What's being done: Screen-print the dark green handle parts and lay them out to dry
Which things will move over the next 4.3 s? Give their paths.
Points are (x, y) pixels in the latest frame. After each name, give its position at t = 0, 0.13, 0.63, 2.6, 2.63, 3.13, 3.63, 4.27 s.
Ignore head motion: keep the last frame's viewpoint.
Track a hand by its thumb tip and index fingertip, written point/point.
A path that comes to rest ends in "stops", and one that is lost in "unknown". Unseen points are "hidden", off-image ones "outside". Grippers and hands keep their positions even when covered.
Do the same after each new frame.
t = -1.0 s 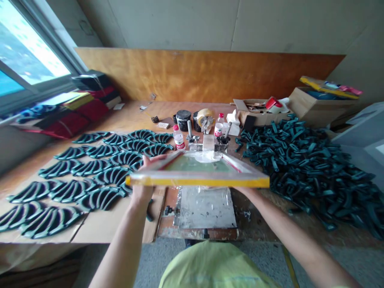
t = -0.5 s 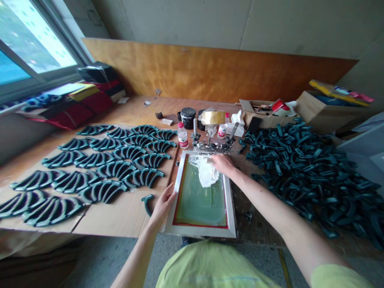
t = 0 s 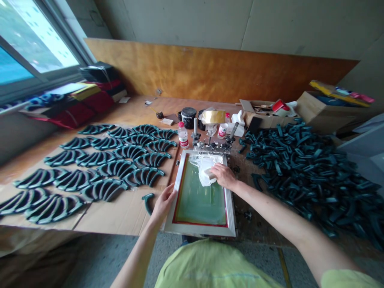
screen-printing frame with green mesh: (202, 194) (202, 194) (203, 170) (203, 191) (202, 193) (202, 193) (202, 193) (209, 147)
small wooden squeegee: (212, 173) (214, 178) (213, 148) (213, 148) (213, 148) (212, 174) (213, 179) hidden
left hand: (178, 190)/(176, 185) (178, 190)/(175, 185) (158, 159)/(171, 161) (170, 177)/(173, 175) (173, 182)/(174, 177) (178, 188)/(175, 182) (177, 188)/(174, 182) (160, 140)/(172, 144)
right hand: (217, 175)/(212, 176) (216, 179)/(211, 180) (232, 152)/(232, 151) (233, 160)/(229, 157) (233, 157)/(230, 152) (218, 175)/(213, 178) (216, 179)/(210, 180) (226, 167)/(226, 162)

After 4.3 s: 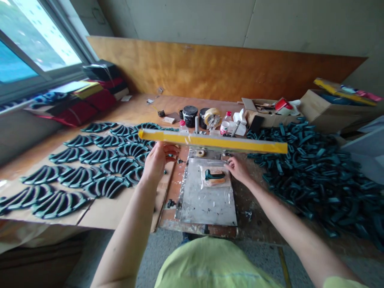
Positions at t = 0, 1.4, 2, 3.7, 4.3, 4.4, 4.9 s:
screen-printing frame with green mesh: (210, 146) (202, 138) (204, 176) (205, 173) (193, 136) stops
dark green curved handle: hidden (215, 175) hidden hidden (188, 192) (182, 193) (124, 218)
left hand: (162, 137)/(173, 142) (162, 167)/(160, 174) (165, 161)/(174, 163) (163, 158)/(174, 160) (188, 193)/(191, 200) (184, 194)/(186, 202) (130, 216)/(136, 223)
right hand: (227, 165)/(228, 160) (209, 176)/(208, 174) (232, 159)/(230, 156) (234, 147)/(233, 142) (210, 191)/(205, 189) (214, 190)/(208, 188) (262, 175)/(257, 174)

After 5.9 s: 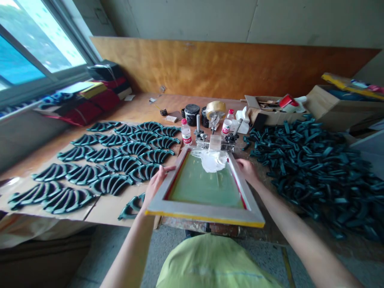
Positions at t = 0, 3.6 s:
screen-printing frame with green mesh: (205, 182) (226, 136)
left hand: (166, 168)/(174, 168) (133, 209)/(125, 218)

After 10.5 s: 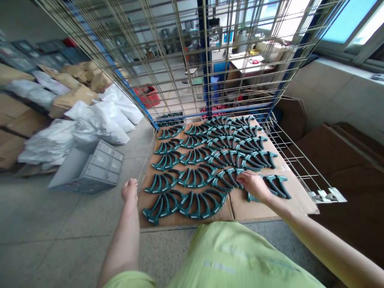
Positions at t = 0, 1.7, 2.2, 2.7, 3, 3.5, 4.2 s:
dark green curved handle: (249, 192) (260, 199) stops
hinged wire rack shelf: hidden hidden outside (210, 56) (228, 133) (223, 156) (221, 157)
left hand: (132, 180)/(138, 180) (173, 144)/(176, 147) outside outside (204, 147)/(197, 149) (214, 207)/(211, 211) (214, 206)/(210, 209)
right hand: (239, 177)/(238, 181) (295, 176)/(288, 177) unknown

